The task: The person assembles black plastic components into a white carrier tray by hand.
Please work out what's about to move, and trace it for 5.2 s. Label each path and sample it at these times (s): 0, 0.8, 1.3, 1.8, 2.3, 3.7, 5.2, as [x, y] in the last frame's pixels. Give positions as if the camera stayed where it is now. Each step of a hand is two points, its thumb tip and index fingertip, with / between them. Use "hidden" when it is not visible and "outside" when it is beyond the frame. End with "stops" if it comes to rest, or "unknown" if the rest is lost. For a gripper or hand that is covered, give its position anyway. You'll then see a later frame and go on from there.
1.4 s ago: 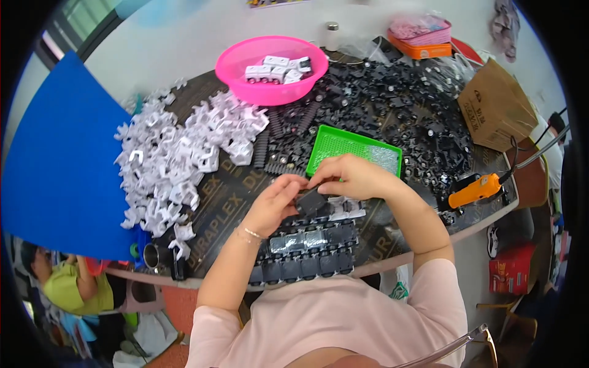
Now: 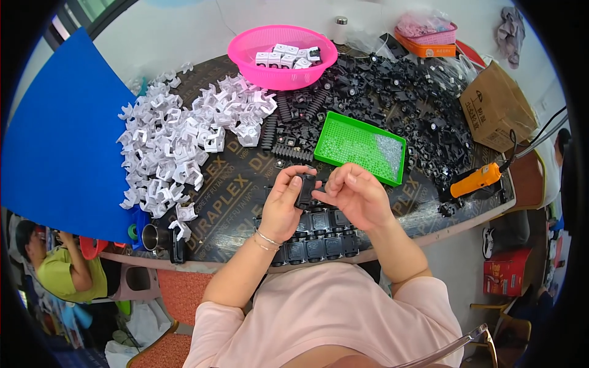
black plastic toy chassis: [306, 190] [309, 186] [320, 184] [346, 190] [347, 188] [335, 183] [335, 183]
left hand: [295, 176]/[305, 169] [294, 175]/[306, 167] [308, 178]/[315, 164] [343, 179]/[331, 171] [325, 203]/[326, 180] [337, 200]/[338, 181] [318, 203]/[318, 177]
right hand: [349, 173]/[339, 183] [348, 182]/[345, 181] [326, 209]/[327, 167] [350, 206]/[347, 172] [348, 206]/[347, 174] [368, 202]/[373, 192] [396, 121]/[400, 117]

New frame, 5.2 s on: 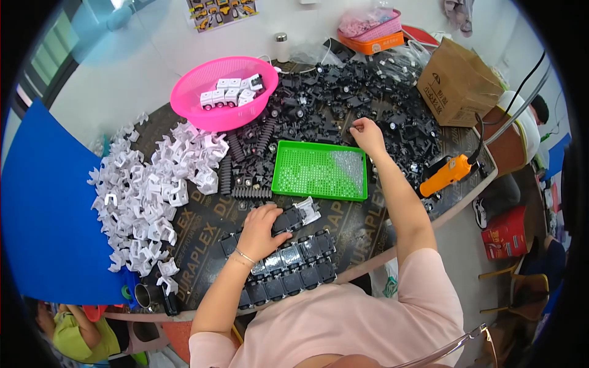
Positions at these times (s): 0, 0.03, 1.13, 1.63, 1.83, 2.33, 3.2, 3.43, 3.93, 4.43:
black plastic toy chassis: hidden hidden [286, 199] [287, 215] [281, 209] [284, 212] [289, 221] [293, 219] [309, 209] [308, 211]
left hand: [287, 236]/[280, 211] [286, 236]/[279, 211] [276, 205]/[275, 207] [282, 220]/[278, 222] [281, 218]/[275, 221] [280, 219]/[276, 222] [275, 216]/[282, 213] [285, 217]/[288, 211] [285, 230]/[275, 209] unknown
right hand: [351, 130]/[355, 124] [350, 128]/[353, 121] [313, 189]/[313, 185] [305, 231]/[314, 225] [315, 222]/[323, 218] [310, 220]/[318, 219] [304, 226]/[290, 191] [306, 235]/[287, 201] [317, 223]/[301, 198] [319, 222]/[301, 200]

